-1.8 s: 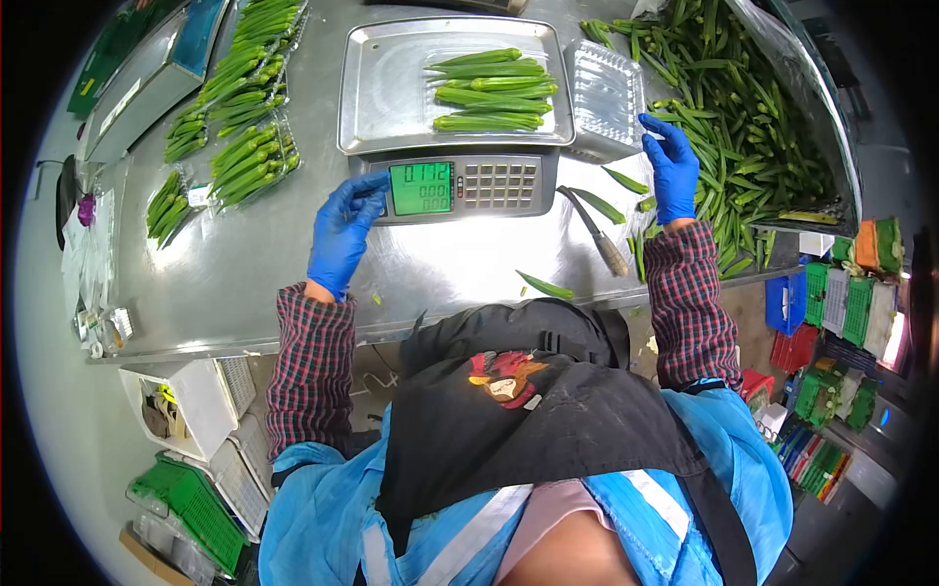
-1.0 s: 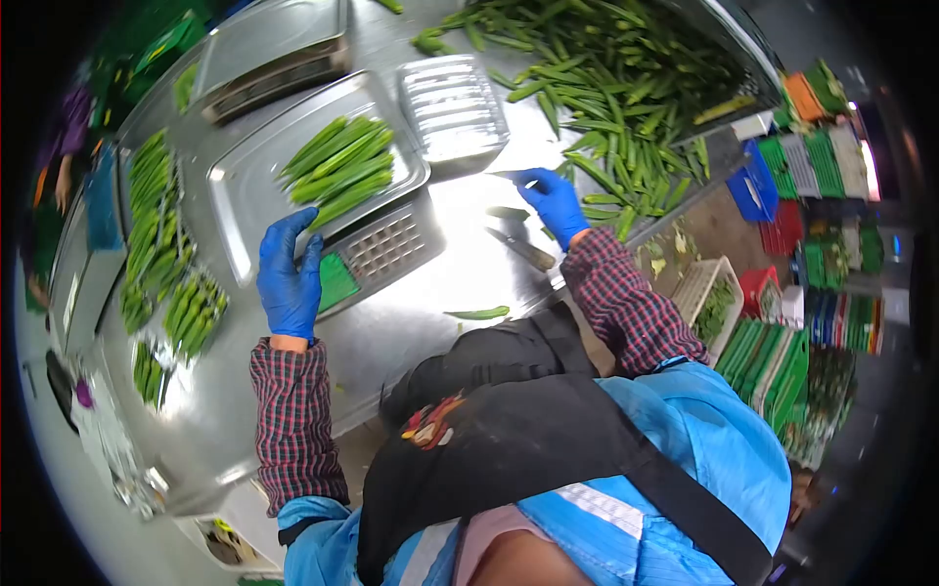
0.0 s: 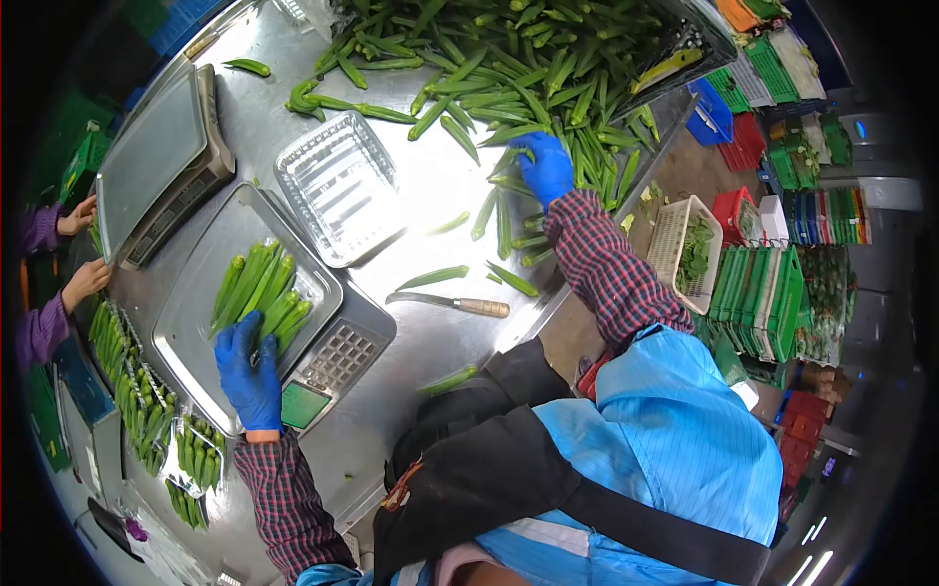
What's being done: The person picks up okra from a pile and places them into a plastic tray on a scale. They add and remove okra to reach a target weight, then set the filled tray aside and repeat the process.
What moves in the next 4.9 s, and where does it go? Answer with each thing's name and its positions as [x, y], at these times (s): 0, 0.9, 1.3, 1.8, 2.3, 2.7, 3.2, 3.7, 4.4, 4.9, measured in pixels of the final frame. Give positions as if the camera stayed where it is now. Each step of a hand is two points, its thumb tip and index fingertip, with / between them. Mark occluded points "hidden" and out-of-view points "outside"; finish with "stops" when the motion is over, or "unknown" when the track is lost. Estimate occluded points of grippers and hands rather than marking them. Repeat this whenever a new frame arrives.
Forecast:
green okra pod: [511, 135] [343, 225] [477, 158] hidden hidden hidden hidden hidden hidden hidden
green okra pod: [274, 315] [249, 336] [270, 306] [276, 303] [278, 303] [279, 304] [272, 311] [274, 444] [416, 338] [436, 302]
green okra pod: hidden hidden hidden hidden hidden hidden [448, 48] [313, 244] [271, 315] hidden
left hand: [264, 341]/[254, 317] [252, 363]/[237, 343] [265, 338]/[252, 313] [271, 335]/[259, 307] [273, 335]/[262, 305] [273, 338]/[261, 308] [265, 344]/[254, 320] [286, 467]/[270, 458] [415, 363]/[405, 343] [432, 323]/[423, 297]
right hand: [520, 157]/[514, 145] [365, 230]/[352, 208] [486, 166]/[485, 151] [366, 104]/[364, 93] [384, 77]/[375, 53] [472, 35]/[465, 29] [469, 21]/[473, 1] [317, 229]/[305, 205] [549, 43]/[556, 21] [485, 9]/outside

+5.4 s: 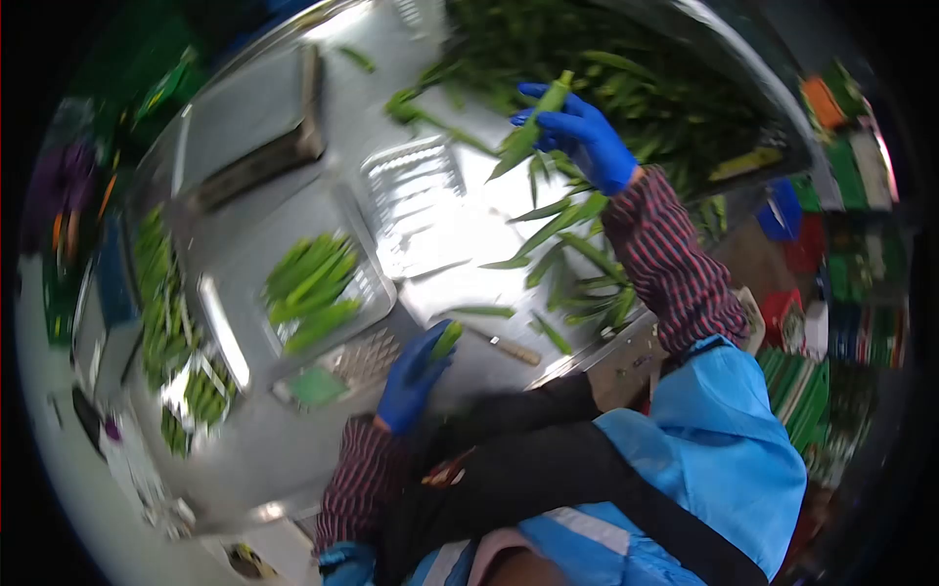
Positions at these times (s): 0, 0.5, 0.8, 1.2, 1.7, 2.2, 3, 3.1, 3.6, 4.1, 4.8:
green okra pod: [446, 341] [349, 417] [319, 428] [272, 432] [347, 415] [303, 381] [296, 305] [296, 305] [296, 305] hidden hidden
green okra pod: [533, 126] [302, 308] [301, 314] [301, 314] [304, 312] [359, 308] [514, 193] [514, 193] [514, 193] hidden hidden
green okra pod: hidden hidden hidden hidden hidden hidden hidden hidden hidden [331, 279] [286, 280]
left hand: [447, 363]/[445, 328] [355, 443]/[349, 421] [325, 451]/[317, 434] [287, 446]/[280, 438] [356, 435]/[356, 426] [303, 400]/[296, 385] [273, 339]/[264, 316] [265, 349]/[254, 327] [252, 380]/[242, 364] [272, 351]/[262, 333] [269, 325]/[244, 307]
right hand: [541, 116]/[522, 91] [313, 295]/[309, 297] [342, 315]/[333, 312] [388, 323]/[375, 302] [339, 312]/[314, 301] [387, 322]/[377, 298] [562, 218]/[558, 207] [558, 196]/[556, 186] [586, 170]/[585, 158] [359, 259]/[343, 248] [366, 249]/[354, 225]

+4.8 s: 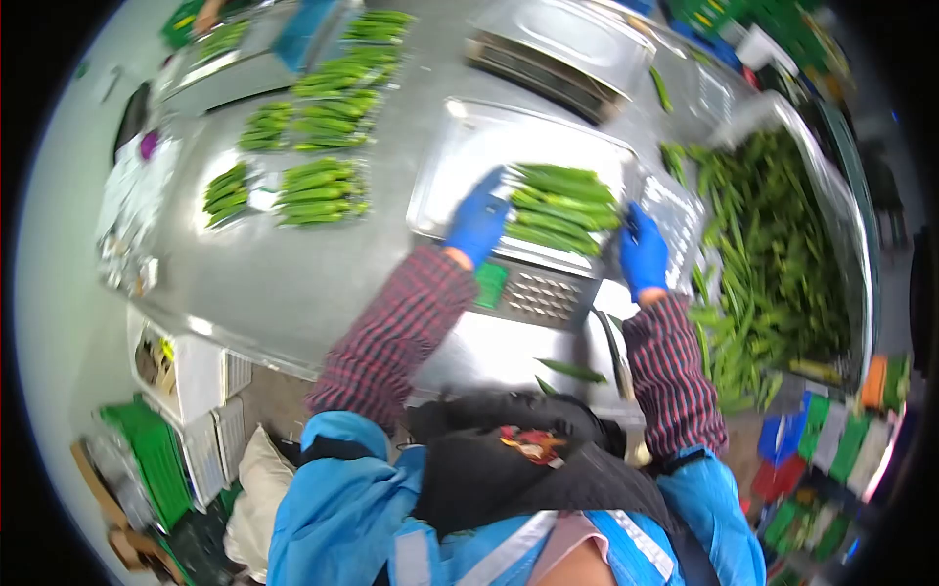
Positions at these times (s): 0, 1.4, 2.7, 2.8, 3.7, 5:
clear plastic tray of okra: [560, 209] [378, 32] hidden hidden hidden hidden
clear plastic tray: hidden hidden [670, 238] [670, 238] [621, 230] [552, 205]
left hand: [503, 199]/[499, 165] [338, 204]/[321, 171] [373, 213]/[385, 182] [419, 232]/[444, 206] [649, 280]/[676, 285] [680, 331]/[702, 322]
right hand: [625, 226]/[629, 204] [407, 33]/[412, 35] [670, 319]/[680, 297] [662, 292]/[664, 276] [713, 322]/[739, 300] [722, 323]/[728, 286]

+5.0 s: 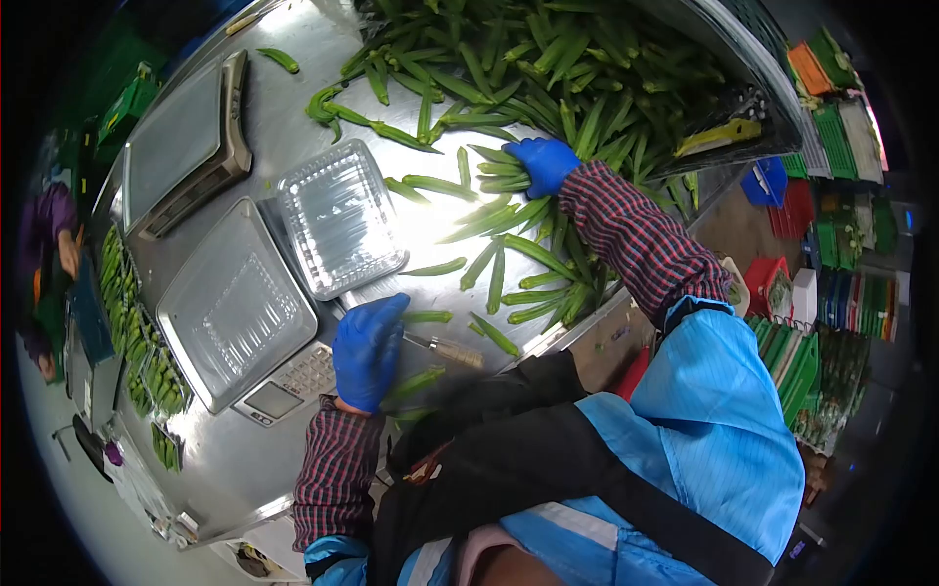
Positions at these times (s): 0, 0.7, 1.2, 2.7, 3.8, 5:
bunch of okra pods: [506, 170] [324, 405] [330, 460] [219, 348] [246, 329] [246, 313]
small bunch of okra pods: hidden hidden hidden [349, 442] [349, 442] [375, 403]
left hand: [397, 327]/[405, 301] [374, 436]/[288, 377] [364, 460]/[299, 436] [218, 385]/[180, 348] [255, 356]/[215, 314] [342, 428]/[341, 412]
right hand: [533, 192]/[502, 149] [344, 435]/[319, 377] [344, 470]/[302, 439] [329, 303]/[297, 275] [270, 348]/[247, 327] [410, 392]/[399, 376]

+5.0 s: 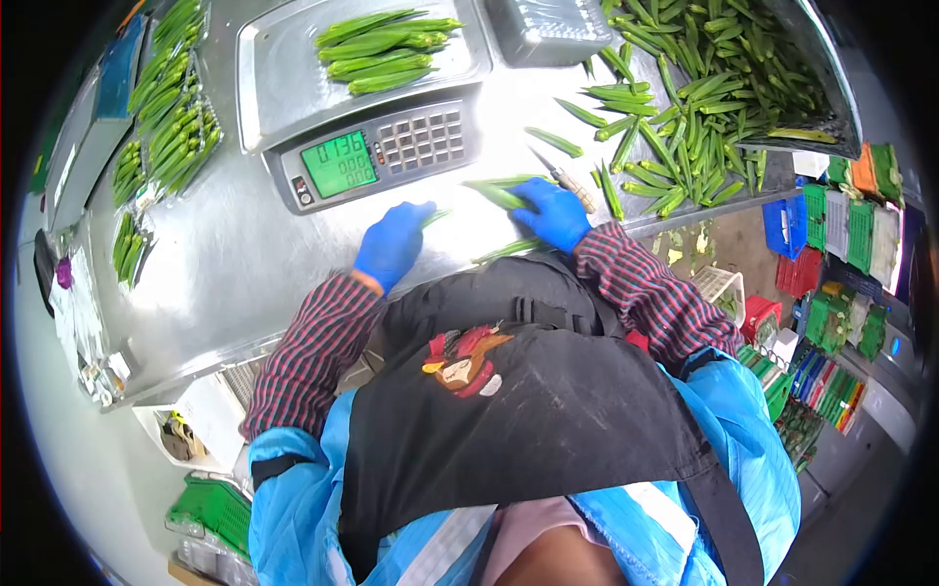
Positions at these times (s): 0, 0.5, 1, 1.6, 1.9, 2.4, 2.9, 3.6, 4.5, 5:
small bunch of okra pods: [491, 196] [446, 195] [456, 145] [365, 43] [365, 48] [365, 48] [379, 44] hidden hidden hidden
left hand: [414, 230]/[431, 203] [455, 186]/[458, 174] [437, 139]/[464, 118] [309, 174]/[269, 153] [257, 184]/[228, 166] [291, 130]/[285, 101] [346, 72]/[347, 59] [368, 71]/[332, 20] [300, 101]/[268, 57] [253, 155]/[221, 119]
right hand: [517, 211]/[513, 189] [560, 166]/[557, 157] [467, 174]/[459, 135] [430, 73]/[402, 19] [480, 63]/[462, 26] [477, 78]/[459, 49] [464, 54]/[447, 28] [466, 22]/outside [510, 11]/outside [494, 17]/[488, 3]

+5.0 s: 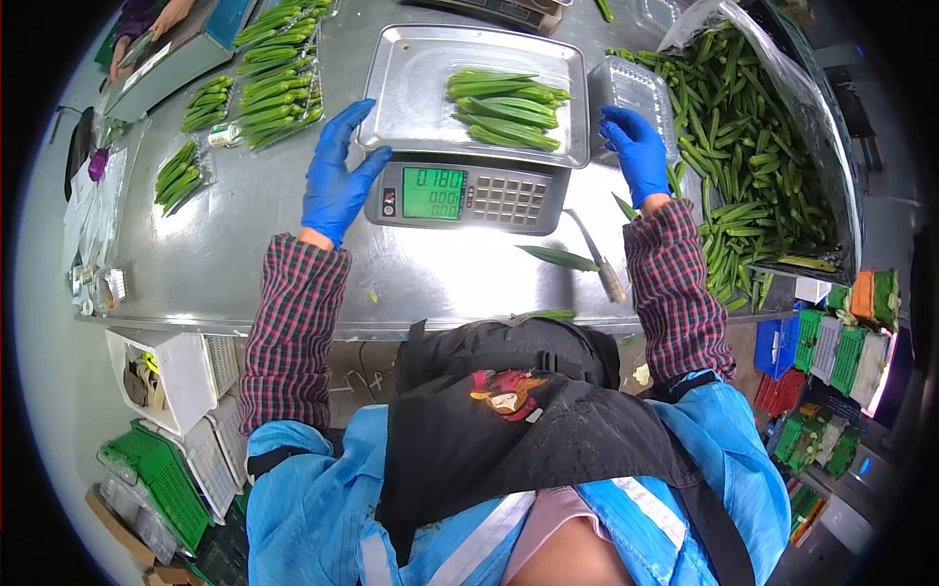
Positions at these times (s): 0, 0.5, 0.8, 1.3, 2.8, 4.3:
clear plastic tray: [506, 108] [483, 98] [370, 11] [254, 36] outside hidden
clear plastic tray: hidden hidden hidden hidden [648, 108] [550, 106]
left hand: [385, 152]/[372, 105] [437, 104]/[426, 76] [299, 134]/[248, 108] [304, 122]/[270, 94] [417, 82]/[412, 37] [734, 220]/[736, 192]
right hand: [606, 121]/[603, 107] [557, 97]/[557, 94] outside [304, 5]/[304, 6] [653, 158]/[647, 140] [706, 263]/[739, 268]

